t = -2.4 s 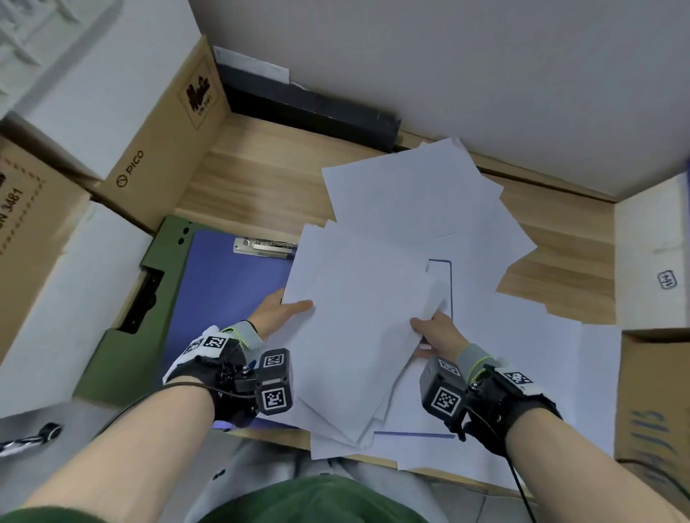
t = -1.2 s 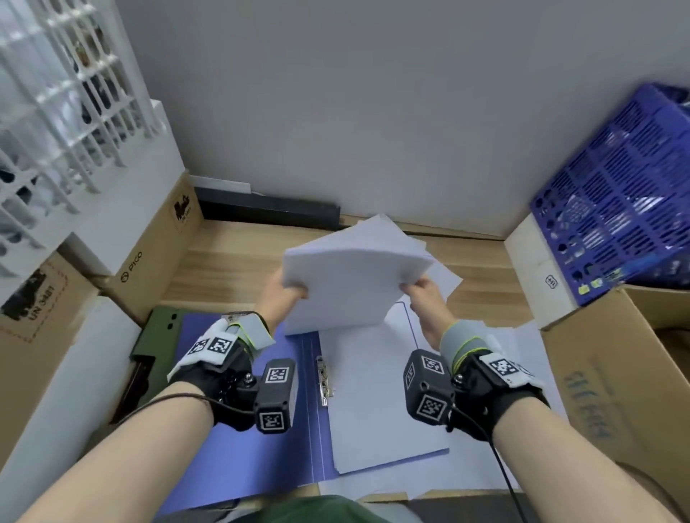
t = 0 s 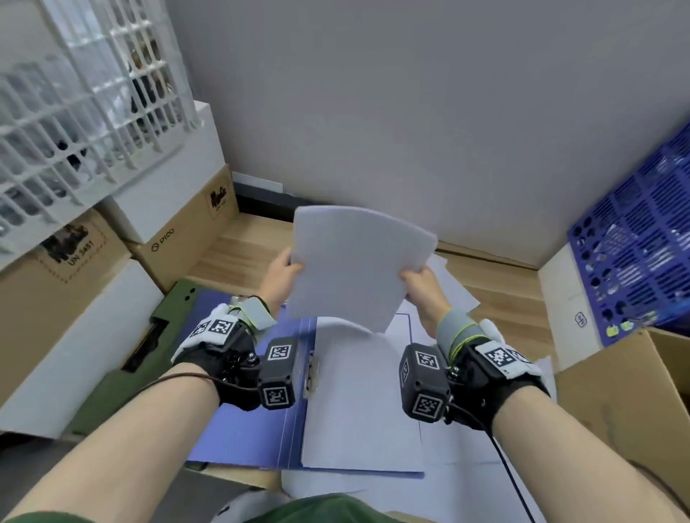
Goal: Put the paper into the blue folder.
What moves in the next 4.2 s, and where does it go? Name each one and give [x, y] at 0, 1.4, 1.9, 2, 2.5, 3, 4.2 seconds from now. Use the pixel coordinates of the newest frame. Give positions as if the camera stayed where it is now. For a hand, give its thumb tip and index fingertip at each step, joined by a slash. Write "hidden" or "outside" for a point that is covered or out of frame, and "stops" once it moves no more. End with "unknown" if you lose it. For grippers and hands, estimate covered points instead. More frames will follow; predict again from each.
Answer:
stack of white paper: [356, 265] [343, 308] [363, 299] [360, 276] [352, 318] [321, 300] [254, 391]
left hand: [304, 269]/[314, 250] [301, 312]/[297, 299] [313, 311]/[305, 301] [301, 298]/[302, 288] [281, 313]/[286, 305] [304, 329]/[304, 328] [197, 379]/[203, 376]
right hand: [397, 277]/[393, 265] [417, 339]/[402, 332] [423, 297]/[422, 303] [427, 274]/[422, 275] [413, 320]/[403, 317] [373, 320]/[369, 312] [306, 404]/[290, 397]

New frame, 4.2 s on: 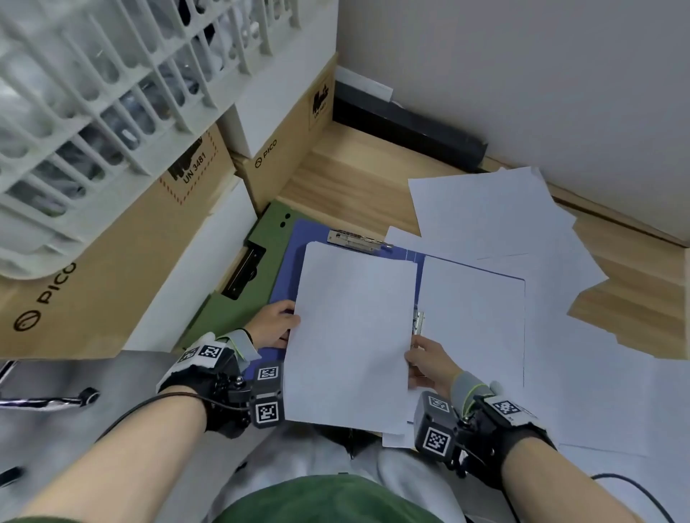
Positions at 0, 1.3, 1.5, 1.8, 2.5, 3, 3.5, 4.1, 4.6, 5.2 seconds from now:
stack of white paper: [351, 334] [353, 319] [350, 319] [355, 321] [353, 321] [353, 321] [349, 322] [348, 320] [346, 317] [351, 321]
blue folder: [416, 329] [416, 329] [416, 329] [416, 329] [416, 329] [408, 315] [406, 320] [409, 321] [406, 325] [405, 337]
left hand: [301, 317]/[306, 314] [318, 275]/[306, 253] [316, 264]/[300, 241] [333, 247]/[341, 243] [338, 244]/[335, 235] [350, 216]/[333, 228] [337, 219]/[338, 226] [334, 225]/[318, 216] [278, 265]/[283, 264] [314, 284]/[312, 265]
right hand: [412, 362]/[395, 351] [394, 300]/[405, 291] [400, 293]/[405, 280] [421, 286]/[413, 280] [385, 242]/[380, 241] [360, 239]/[353, 229] [373, 252]/[363, 259] [373, 251]/[361, 257] [359, 284]/[373, 282] [363, 308]/[369, 310]

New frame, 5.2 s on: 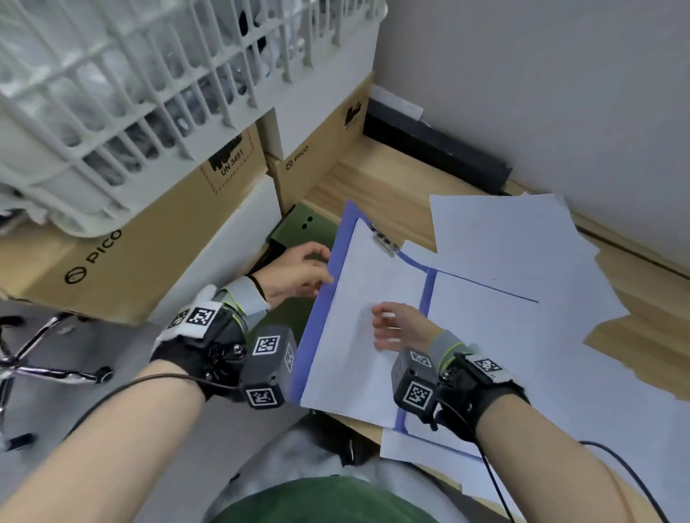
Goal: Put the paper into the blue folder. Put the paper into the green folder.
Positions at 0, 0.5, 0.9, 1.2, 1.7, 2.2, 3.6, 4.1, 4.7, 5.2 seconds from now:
blue folder: [412, 343] [490, 373] [490, 378] [483, 374] [491, 365] [568, 305] [642, 322] stops
bunch of loose white sheets: hidden [424, 379] [424, 379] [424, 379] [424, 379] [424, 379] [424, 379] [424, 379] [435, 373] [439, 387]
left hand: [329, 282]/[329, 264] [518, 285]/[525, 303] [451, 327]/[452, 334] [423, 341]/[425, 351] [449, 343]/[448, 327] [515, 286]/[526, 270] [604, 305]/[593, 292] [542, 296]/[541, 286] [416, 309]/[414, 293] [407, 321]/[404, 326]
right hand: [373, 312]/[379, 315] [519, 327]/[501, 330] [562, 415]/[551, 414] [551, 422]/[546, 424] [544, 419]/[535, 412] [575, 383]/[546, 376] [624, 380]/[618, 381] [602, 390]/[592, 386] [530, 404]/[529, 394] [527, 446]/[539, 451]

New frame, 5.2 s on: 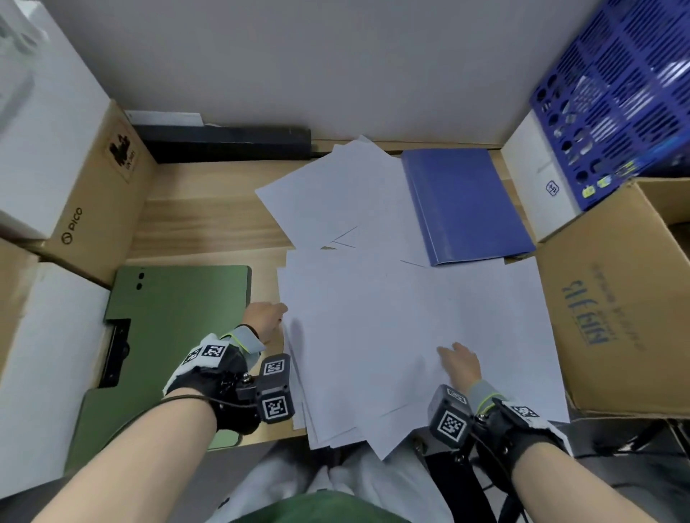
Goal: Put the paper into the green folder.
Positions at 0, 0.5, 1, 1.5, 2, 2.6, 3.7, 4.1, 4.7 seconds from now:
bunch of loose white sheets: [361, 345] [368, 353] [372, 354] [277, 306] [273, 357] [303, 333] [305, 350] [309, 343] [272, 325]
left hand: [289, 313]/[288, 319] [315, 333]/[307, 327] [319, 326]/[312, 312] [219, 313]/[203, 306] [200, 392]/[200, 385] [232, 346]/[231, 329] [237, 351]/[228, 340] [259, 328]/[250, 316] [203, 325]/[197, 333]
right hand: [433, 346]/[448, 343] [432, 347]/[439, 340] [436, 349]/[441, 343] [378, 318]/[377, 330] [330, 340]/[328, 343] [370, 351]/[366, 354] [368, 321]/[355, 301] [340, 308]/[342, 294] [353, 311]/[347, 313]

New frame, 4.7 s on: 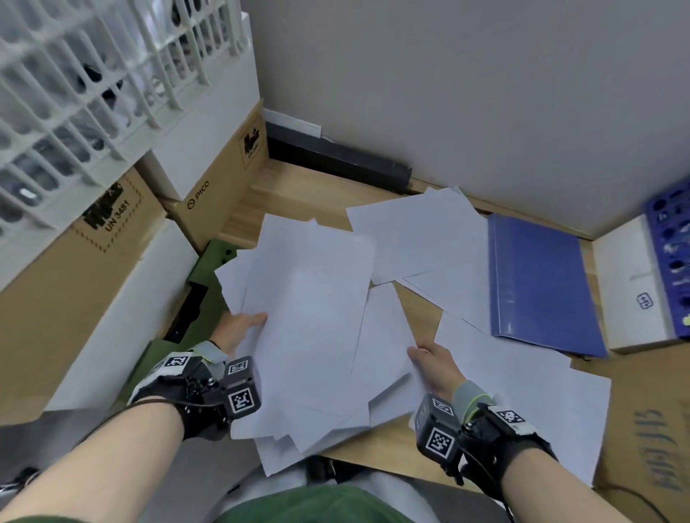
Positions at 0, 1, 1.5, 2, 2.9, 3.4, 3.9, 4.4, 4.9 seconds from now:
bunch of loose white sheets: [318, 334] [355, 350] [389, 306] [415, 243] [410, 273] [386, 270] [377, 316] [387, 297] [391, 315]
left hand: [267, 315]/[254, 318] [326, 316]/[324, 306] [344, 302]/[348, 284] [363, 255]/[370, 219] [376, 274]/[375, 257] [335, 267]/[340, 250] [333, 293]/[330, 283] [317, 300]/[324, 274] [324, 312]/[325, 298]
right hand: [409, 353]/[402, 353] [422, 312]/[413, 305] [413, 332]/[417, 324] [447, 293]/[448, 276] [442, 308]/[432, 290] [457, 318]/[445, 311] [452, 324]/[447, 328] [464, 334]/[460, 312] [448, 341]/[445, 331]

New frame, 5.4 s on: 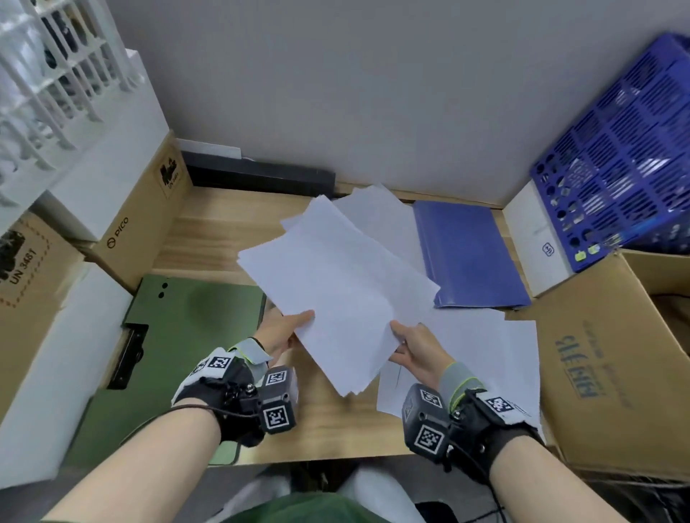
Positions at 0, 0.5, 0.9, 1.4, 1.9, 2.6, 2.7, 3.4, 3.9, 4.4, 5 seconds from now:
bunch of loose white sheets: [340, 293] [346, 356] [374, 352] [419, 348] [338, 353] [299, 351] [298, 343] [359, 239] [370, 274] [377, 237] [365, 231]
bunch of loose white sheets: [474, 361] [476, 368] [493, 373] [515, 351] [443, 369] [376, 348] [369, 350] hidden hidden hidden hidden
left hand: [315, 312]/[314, 302] [315, 354]/[314, 348] [340, 345]/[341, 342] [390, 342]/[388, 344] [304, 350]/[295, 355] [245, 350]/[246, 354] [249, 341]/[253, 339] [309, 269]/[311, 246] [331, 294]/[326, 264] [347, 261]/[344, 241] [330, 265]/[330, 252]
right hand: [386, 324]/[384, 323] [485, 398]/[491, 389] [501, 404]/[531, 408] [469, 379]/[470, 382] [427, 394]/[428, 391] [377, 359]/[375, 350] [368, 356]/[365, 347] [402, 263]/[396, 249] [412, 289]/[405, 267] [403, 245]/[403, 232] [403, 247]/[393, 234]

